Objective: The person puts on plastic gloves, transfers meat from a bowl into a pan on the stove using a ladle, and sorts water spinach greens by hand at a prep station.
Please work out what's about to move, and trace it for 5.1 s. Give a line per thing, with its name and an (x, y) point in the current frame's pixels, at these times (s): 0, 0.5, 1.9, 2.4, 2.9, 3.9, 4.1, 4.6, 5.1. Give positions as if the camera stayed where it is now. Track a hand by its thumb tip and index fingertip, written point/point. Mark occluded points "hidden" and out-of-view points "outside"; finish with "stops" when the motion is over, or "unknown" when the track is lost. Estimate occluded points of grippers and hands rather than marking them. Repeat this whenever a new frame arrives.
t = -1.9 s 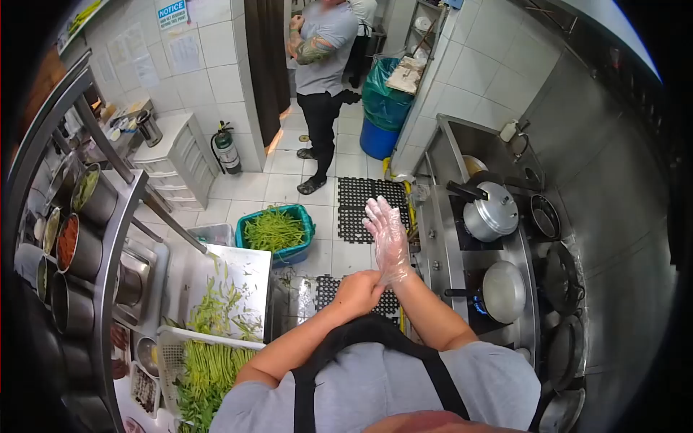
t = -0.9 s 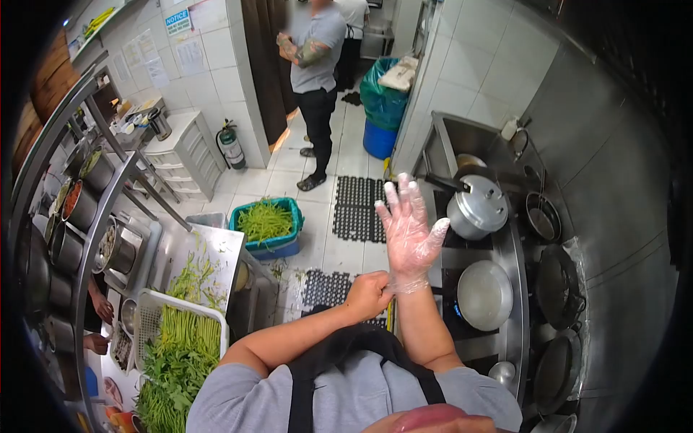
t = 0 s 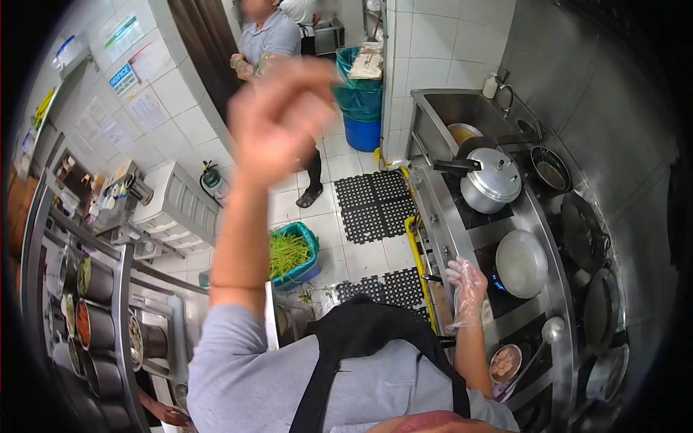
long steel ladle: (538, 353) (538, 353) (538, 353) (538, 353) (552, 350) (565, 355) (582, 345) (594, 304) (582, 304)
small steel bowl: (505, 364) (505, 364) (505, 364) (505, 364) (505, 364) (511, 362) (533, 330) (567, 231) (543, 258)
raw meat pieces: (502, 364) (502, 364) (502, 364) (502, 364) (502, 364) (504, 362) (523, 330) (550, 221) (548, 247)
left hand: (331, 110)/(331, 83) outside (168, 258)/(181, 259) (379, 124)/(390, 127) (484, 346)/(476, 346) (507, 353)/(504, 352) (523, 319)/(522, 319) (555, 224)/(552, 221) (533, 254)/(534, 251)
right hand: (464, 262)/(459, 258) (424, 248)/(419, 243) (417, 260)/(414, 259) (440, 301)/(436, 300) (500, 388)/(506, 393) (514, 389)/(515, 385) (524, 385)/(524, 379) (557, 330)/(550, 326) (563, 312)/(555, 315)

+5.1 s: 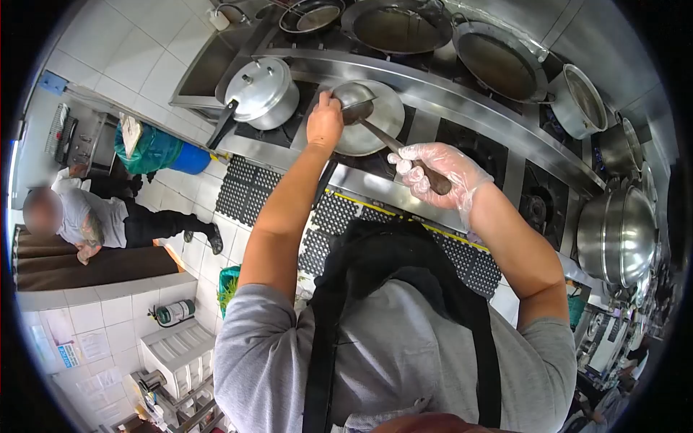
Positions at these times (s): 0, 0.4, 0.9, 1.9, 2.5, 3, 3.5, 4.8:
long steel ladle: (384, 137) (393, 138) (399, 142) (391, 135) (220, 138) (146, 140) (129, 109) (120, 81)
small steel bowl: (351, 103) (352, 104) (310, 99) (239, 253) (188, 227) (171, 188) (163, 104) hidden
raw meat pieces: (346, 87) (362, 113) (364, 108) (360, 117) stops
left hand: (338, 110)/(336, 107) (340, 109)/(339, 102) (307, 117)/(307, 116) (245, 264)/(245, 263) (193, 239)/(195, 239) (174, 201)/(175, 202) (162, 111)/(162, 114) (224, 98)/(225, 98)
right hand: (400, 148)/(394, 159) (403, 155)/(407, 163) (421, 181)/(423, 181) (432, 199)/(432, 182) (246, 205)/(247, 192) (158, 164)/(162, 163) (141, 137)/(147, 136) (147, 134)/(150, 136)

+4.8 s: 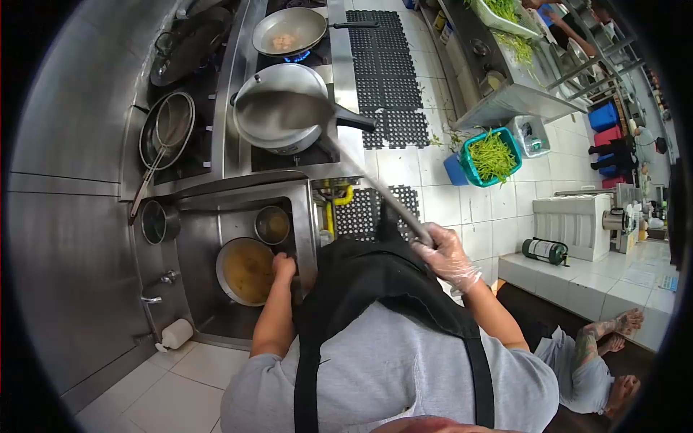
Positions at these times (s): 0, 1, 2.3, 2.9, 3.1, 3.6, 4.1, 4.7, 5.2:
long steel ladle: (352, 165) (515, 42) outside outside outside outside outside stops
left hand: (289, 249)/(289, 254) (485, 118)/(478, 120) (347, 8)/(360, 11) (351, 9)/(360, 10) (368, 46)/(373, 51) (430, 57)/(434, 56) (457, 22)/(454, 21) outside outside
right hand: (414, 246)/(413, 238) (523, 108)/(522, 109) outside outside outside outside outside outside (373, 6)/(373, 9)

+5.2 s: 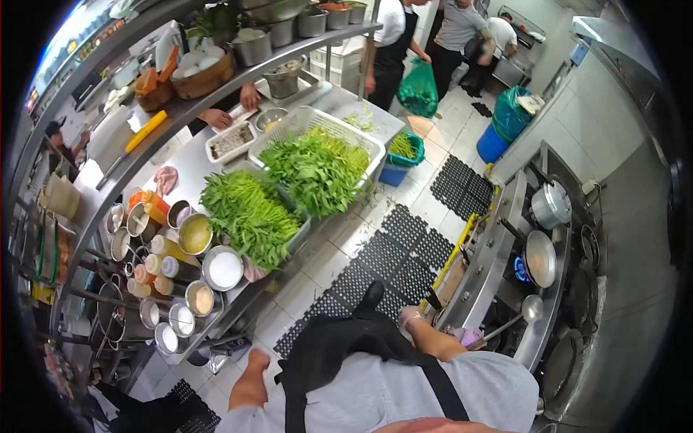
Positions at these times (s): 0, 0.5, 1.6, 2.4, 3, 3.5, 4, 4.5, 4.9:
left hand: (270, 358)/(266, 356) (293, 344)/(291, 346) (415, 234)/(408, 233) (381, 192)/(374, 196) (379, 195)/(377, 195) (379, 193)/(377, 199) (336, 216)/(329, 221) (306, 227)/(304, 230) (300, 179)/(293, 181)
right hand: (402, 314)/(402, 312) (369, 290)/(372, 284) (430, 189)/(428, 184) (371, 114)/(356, 108) (377, 120)/(355, 117) (387, 111)/(360, 107) (392, 166)/(384, 173) (351, 164)/(349, 166) (358, 130)/(358, 123)

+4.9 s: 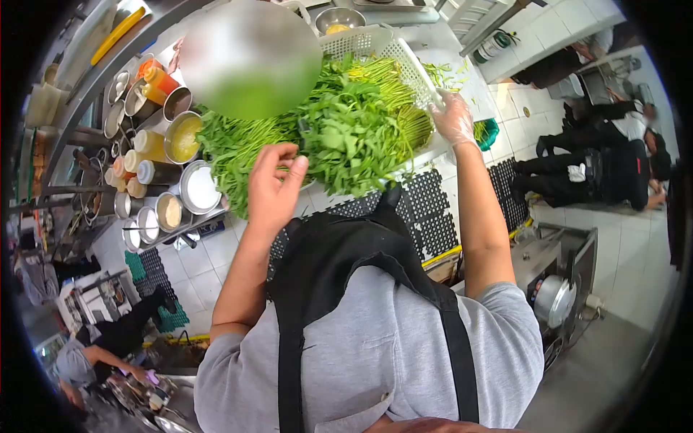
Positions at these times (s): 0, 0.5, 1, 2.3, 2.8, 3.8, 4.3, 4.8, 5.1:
bunch of water spinach: hidden hidden hidden (353, 66) (438, 21) (435, 71) (441, 70) (451, 73) (468, 82)
small handful of water spinach: hidden hidden hidden hidden hidden hidden hidden (472, 33) (462, 50)
left hand: (305, 158)/(297, 150) (398, 103)/(383, 97) (423, 106)/(413, 91) (402, 80)/(377, 73) (391, 77)/(365, 69) (451, 93)/(454, 96) (454, 90)/(453, 93) (481, 57)/(475, 63) (453, 66)/(451, 79)
right hand: (436, 103)/(442, 92) (447, 108)/(450, 107) (412, 74)/(414, 71) (400, 61)/(395, 56) (513, 42)/(501, 30) (459, 98)/(451, 98) (459, 97)/(457, 99) (455, 100)/(455, 103) (485, 115)/(482, 114)

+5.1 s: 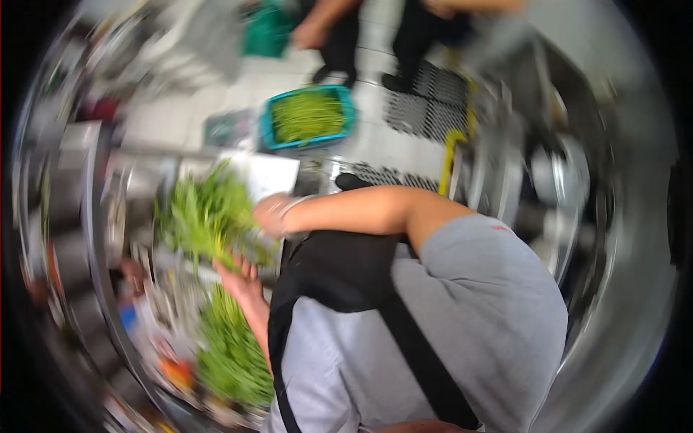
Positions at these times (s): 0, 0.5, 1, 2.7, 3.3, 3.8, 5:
bunch of water spinach: (236, 216) (248, 214) (225, 208) (225, 208) (214, 210) (215, 217) (211, 213)
small handful of water spinach: (197, 222) (186, 210) (189, 250) (170, 253) (196, 257) (168, 259) (177, 222)
left hand: (211, 259)/(227, 248) (201, 240)/(214, 236) (218, 259)/(221, 257) (197, 260)/(200, 256) (222, 253)/(226, 248) (194, 269)/(200, 268) (196, 243)/(203, 239)
right hand: (274, 229)/(274, 223) (288, 227)/(293, 215) (277, 240)/(273, 223) (390, 248)/(409, 246) (218, 232)/(226, 230) (240, 243)/(241, 218) (202, 175)/(204, 176)

